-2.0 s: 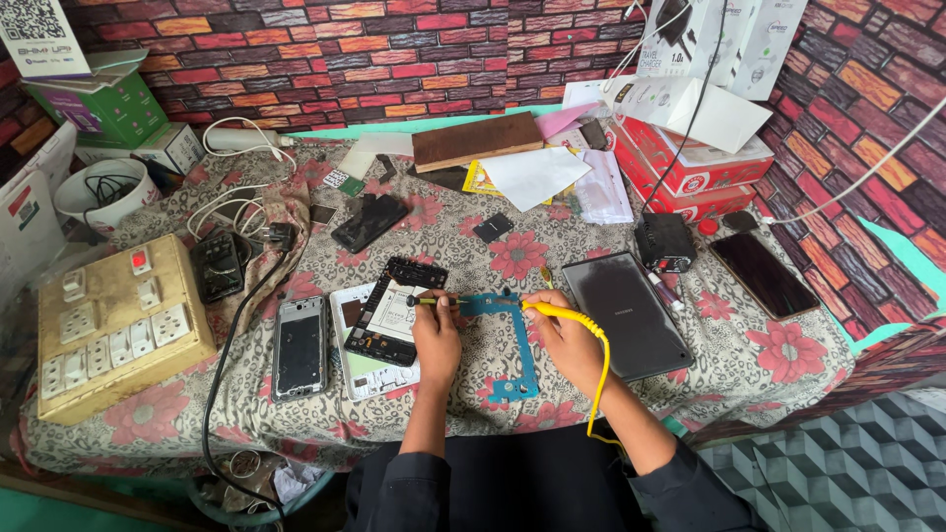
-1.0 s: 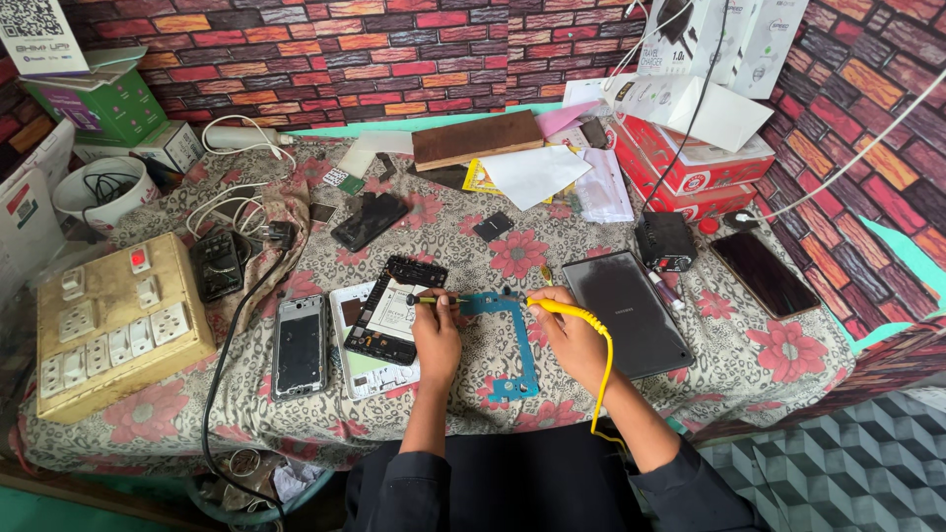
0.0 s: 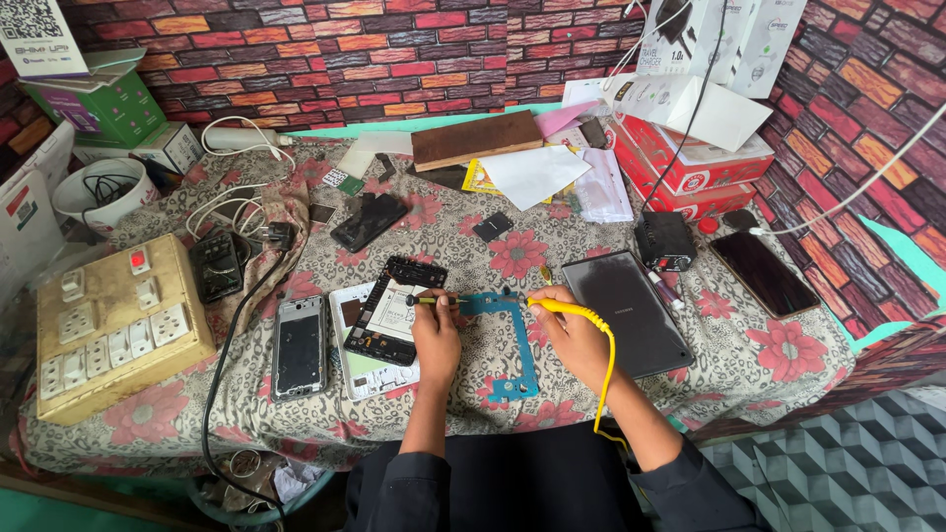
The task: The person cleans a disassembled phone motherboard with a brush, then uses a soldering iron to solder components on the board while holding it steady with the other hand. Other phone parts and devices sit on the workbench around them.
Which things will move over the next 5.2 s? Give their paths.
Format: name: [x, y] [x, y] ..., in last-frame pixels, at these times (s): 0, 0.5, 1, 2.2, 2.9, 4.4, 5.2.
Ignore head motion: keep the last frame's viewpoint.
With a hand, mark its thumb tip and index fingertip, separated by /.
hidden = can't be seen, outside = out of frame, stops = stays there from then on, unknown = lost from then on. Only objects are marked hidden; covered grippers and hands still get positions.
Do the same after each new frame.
yellow soldering iron: [548, 303] [540, 309] [532, 315] [529, 320] [523, 325] [536, 316] [551, 311]
right hand: [534, 311]/[533, 301] [526, 315]/[527, 304] [519, 320]/[516, 310] [516, 324]/[514, 311] [511, 330]/[513, 314] [524, 324]/[524, 309] [538, 318]/[537, 305]

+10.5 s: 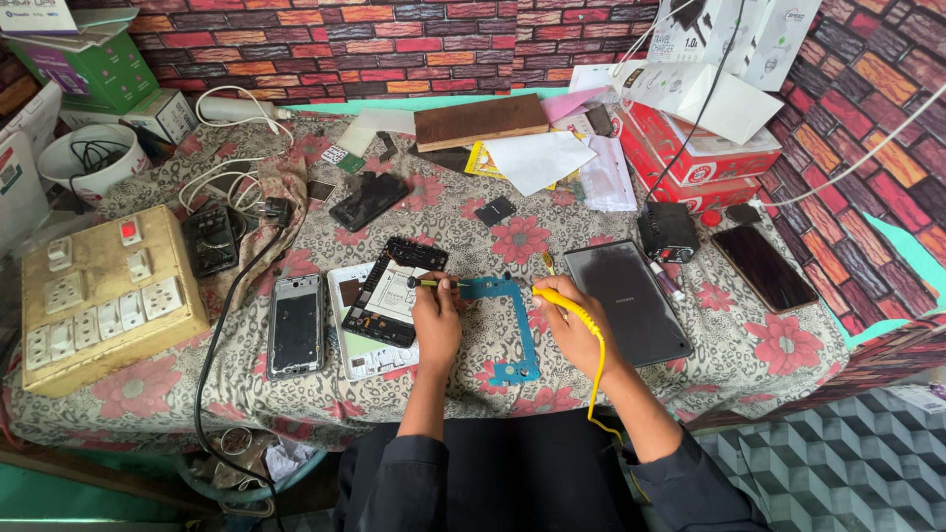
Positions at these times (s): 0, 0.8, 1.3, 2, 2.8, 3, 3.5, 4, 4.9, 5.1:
right hand: [539, 299]/[541, 285] [539, 300]/[539, 286] [537, 300]/[537, 286] [528, 306]/[530, 291] stops

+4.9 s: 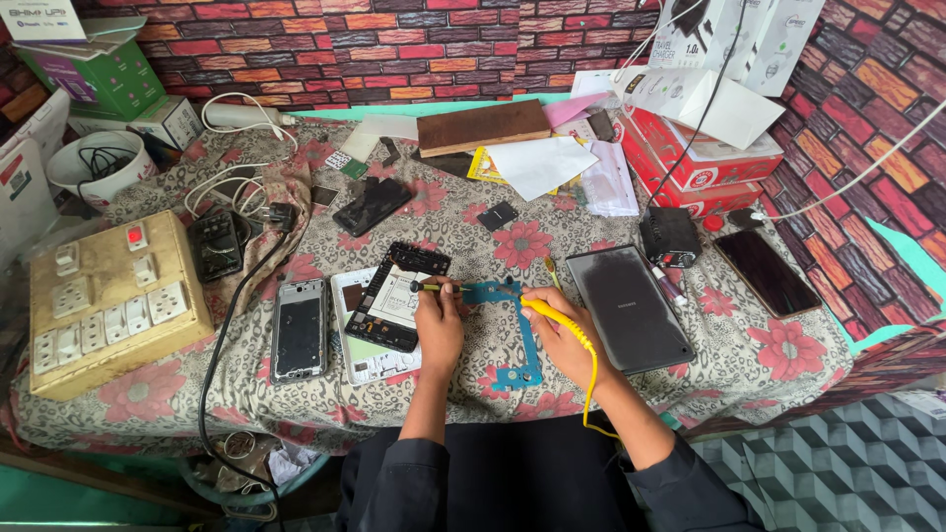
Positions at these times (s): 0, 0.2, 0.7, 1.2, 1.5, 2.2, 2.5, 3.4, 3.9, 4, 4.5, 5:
yellow soldering iron: [540, 306] [540, 307] [531, 308] [530, 310] [528, 311] [524, 316] [524, 315] [515, 320] [518, 316] [518, 316] [536, 308] [552, 300]
right hand: [525, 311]/[528, 296] [525, 311]/[528, 296] [518, 315]/[519, 300] [516, 317]/[518, 301] [515, 316]/[517, 303] [510, 323]/[514, 308] [511, 322]/[514, 308] [502, 326]/[507, 311] [506, 324]/[510, 308] [503, 324]/[509, 309] [523, 316]/[526, 301] [537, 306]/[536, 297]

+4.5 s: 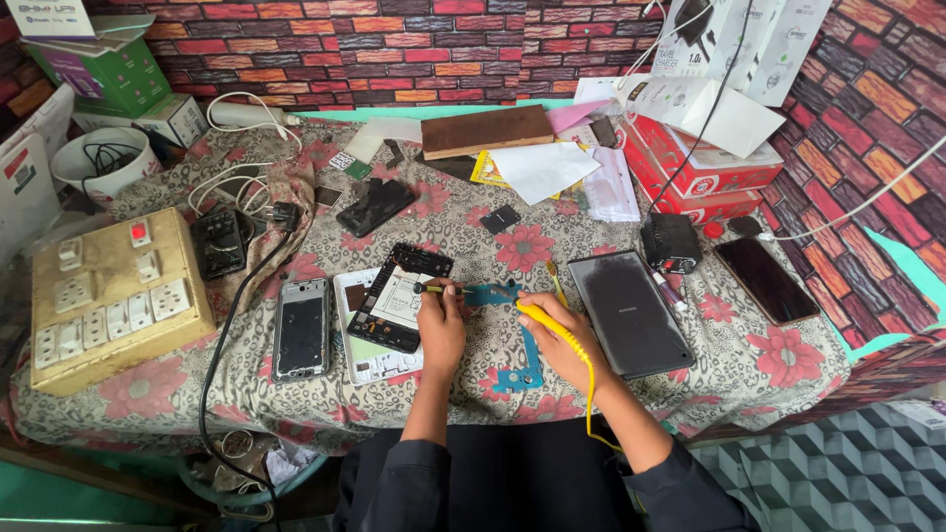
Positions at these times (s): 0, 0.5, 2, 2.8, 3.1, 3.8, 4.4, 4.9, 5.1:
yellow soldering iron: [537, 312] [552, 304] [554, 304] [574, 298] [574, 299] stops
right hand: [523, 319]/[527, 304] [537, 310]/[536, 301] [537, 307]/[537, 295] [557, 305]/[557, 296] [556, 305]/[556, 297] [556, 310]/[556, 300] stops

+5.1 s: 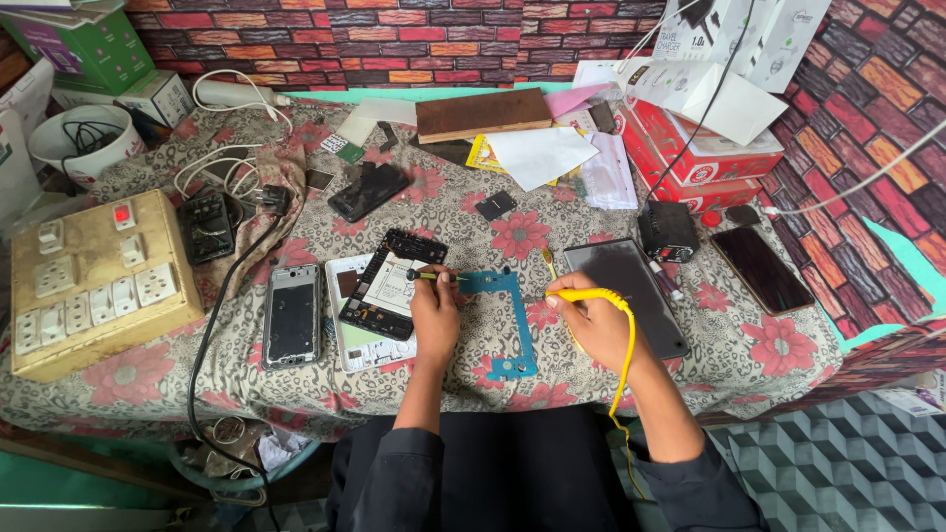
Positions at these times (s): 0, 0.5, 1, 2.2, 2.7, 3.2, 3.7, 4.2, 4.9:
yellow soldering iron: [569, 294] [578, 316] [600, 338] [588, 341] [597, 347] stops
right hand: [552, 302]/[550, 292] [557, 328]/[558, 322] [598, 340]/[594, 331] [581, 346]/[577, 335] [597, 343]/[592, 339] stops

